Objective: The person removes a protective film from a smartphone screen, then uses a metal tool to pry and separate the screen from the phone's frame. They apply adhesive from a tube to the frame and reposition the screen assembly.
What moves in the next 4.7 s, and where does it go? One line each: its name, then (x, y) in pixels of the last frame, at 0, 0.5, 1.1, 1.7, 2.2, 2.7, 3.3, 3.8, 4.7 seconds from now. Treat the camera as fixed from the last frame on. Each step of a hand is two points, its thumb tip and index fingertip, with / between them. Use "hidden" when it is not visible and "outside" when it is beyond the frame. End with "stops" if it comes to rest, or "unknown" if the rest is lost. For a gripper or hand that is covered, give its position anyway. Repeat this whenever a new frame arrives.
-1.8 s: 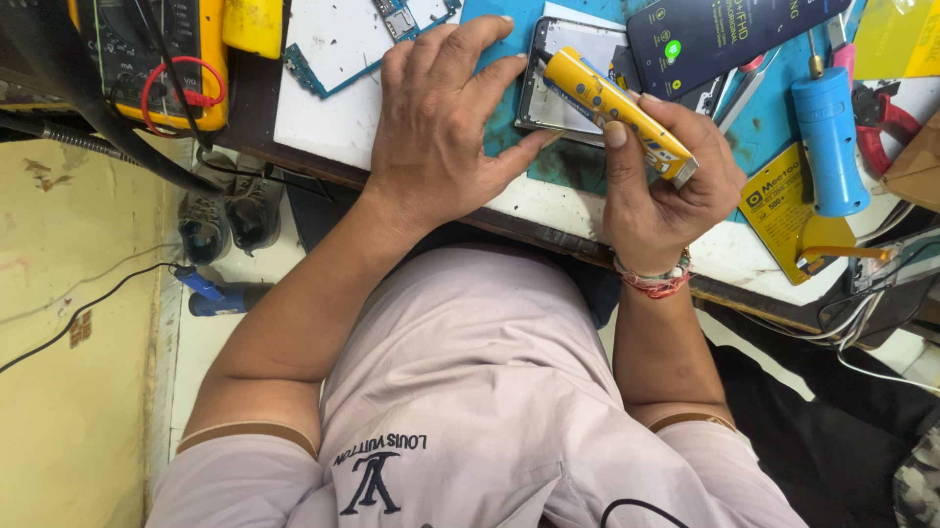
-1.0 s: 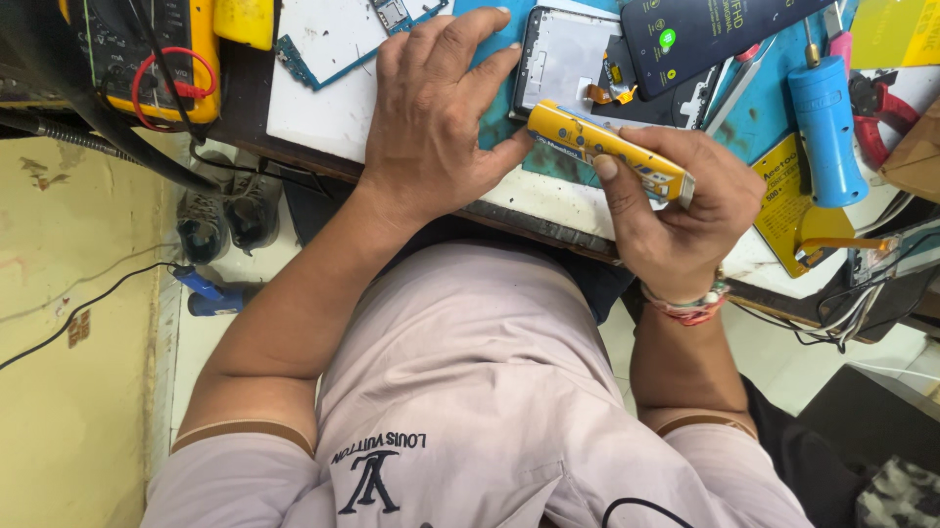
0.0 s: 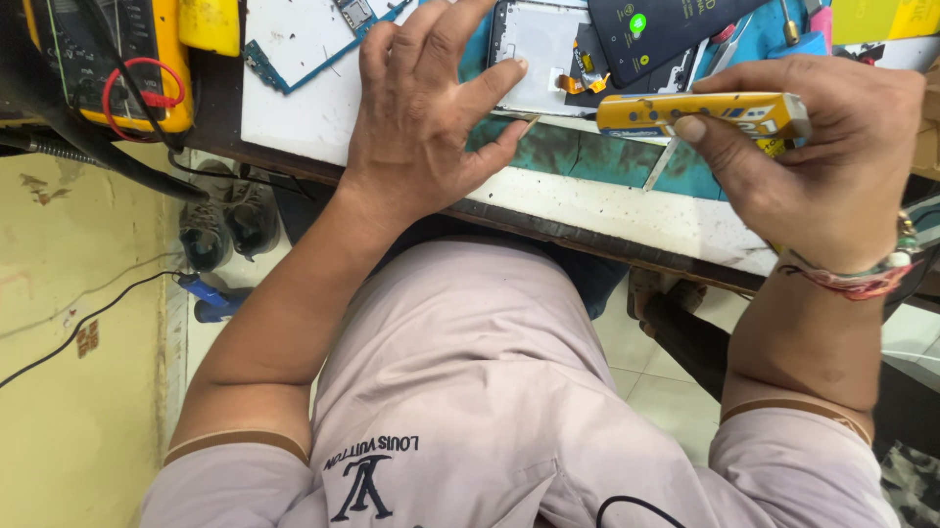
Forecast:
yellow glue tube: (698, 116) (774, 117) (814, 94) (385, 164) (400, 174) (450, 160) (456, 167) stops
left hand: (510, 130)/(509, 79) (512, 134)/(510, 82) (507, 137)/(509, 75) (411, 150)/(417, 115) (464, 178)/(437, 114) (469, 167)/(483, 102) (473, 169)/(489, 108) (474, 172)/(491, 111) (471, 174)/(493, 116)
right hand: (702, 121)/(720, 97) (758, 119)/(771, 100) (800, 113)/(831, 86) outside/(609, 2) (586, 12)/(571, 4) (574, 166)/(575, 154) stops

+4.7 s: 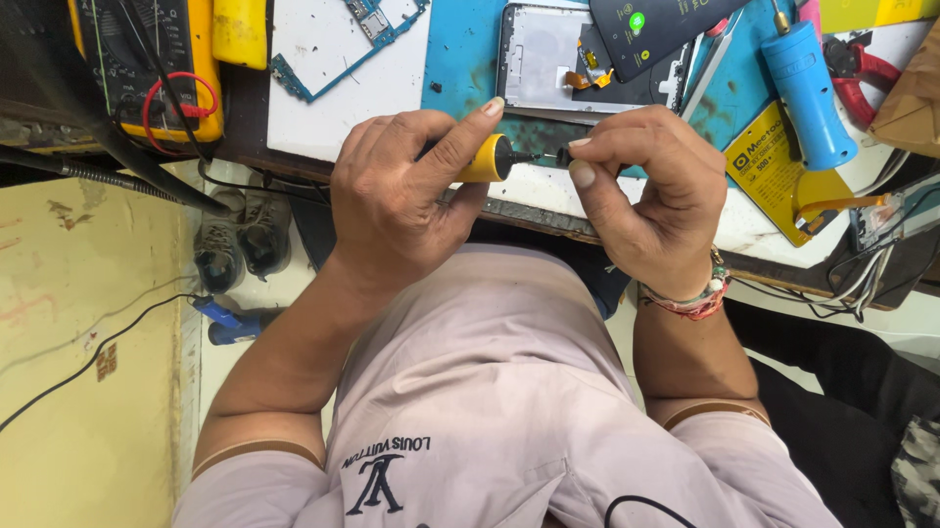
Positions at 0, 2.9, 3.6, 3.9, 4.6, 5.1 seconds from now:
yellow glue tube: (467, 158) outside stops
phone screen with yellow backing: (662, 21) hidden (470, 100) (470, 128) (512, 158) (519, 162)
clear protective film: hidden hidden (491, 98) (493, 118) (541, 150) (559, 159)
right hand: (579, 161)/(582, 150) (690, 163)/(697, 154) (540, 141)/(561, 98) (557, 157)/(568, 123) (560, 165)/(563, 133) (559, 191)/(567, 198)

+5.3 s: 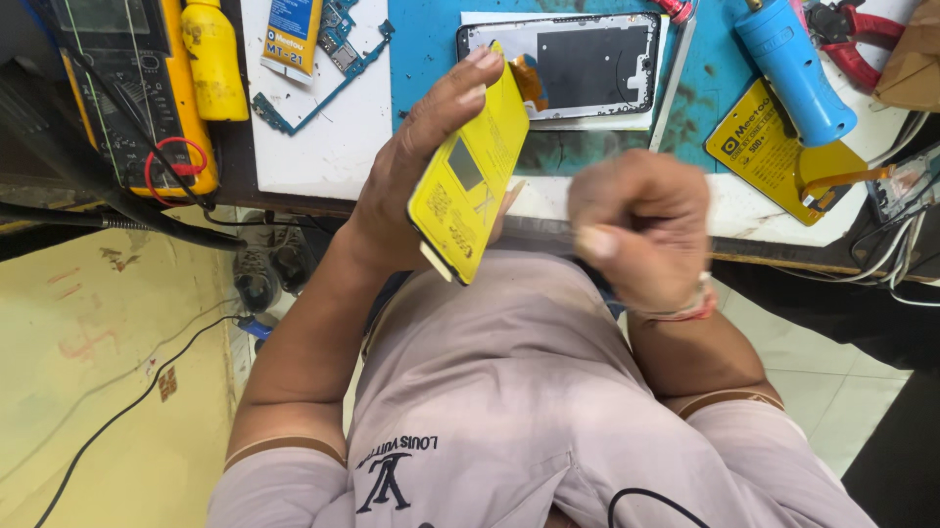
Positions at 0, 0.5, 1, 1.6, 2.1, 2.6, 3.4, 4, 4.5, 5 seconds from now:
phone screen with yellow backing: (470, 167) (542, 146) (599, 103) (587, 90) (566, 72) (541, 58) (538, 58) (542, 59) (549, 122) (530, 111)
phone frame: (560, 66) (560, 66) (560, 66) (560, 66) (560, 66) hidden hidden hidden (559, 123) (533, 108)
left hand: (514, 189)/(473, 105) (545, 189)/(553, 56) (553, 151)/outside (460, 120)/(393, 19) (442, 121)/(405, 41) (489, 162)/(453, 81) (487, 165)/(453, 92) (479, 152)/(451, 90) (459, 123)/(465, 88) (450, 131)/(471, 128)
right hand: (600, 227)/(610, 230) (904, 143)/(920, 64) (612, 154)/(632, 94) (578, 143)/(577, 64) (558, 142)/(523, 71) (531, 124)/(503, 56) (534, 131)/(494, 57) (530, 132)/(497, 61) (526, 169)/(496, 111) (649, 122)/(624, 97)

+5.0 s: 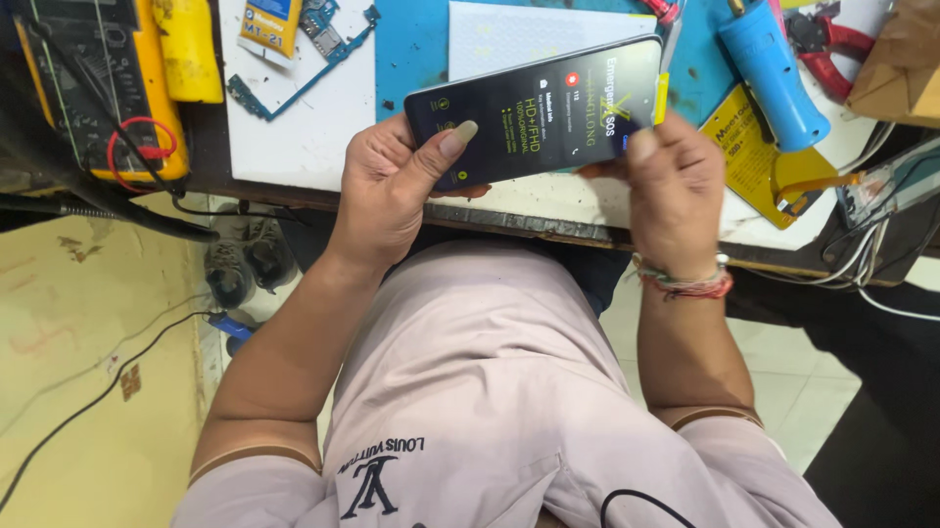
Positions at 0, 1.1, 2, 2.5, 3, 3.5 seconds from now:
phone screen with yellow backing: (535, 117) (556, 164) (449, 142) (378, 148) (369, 133) (399, 133)
phone frame: (535, 114) (554, 147) (452, 138) (387, 143) (379, 127) (405, 129)
SIM card tray: hidden hidden hidden hidden outside (518, 169)
left hand: (455, 133)/(475, 131) (478, 182)/(487, 172) (422, 134)/(429, 128) (325, 128)/(332, 110) (312, 111)/(320, 88) (343, 97)/(356, 73)
right hand: (651, 135)/(625, 109) (664, 152)/(642, 130) (525, 158)/(513, 137) unknown

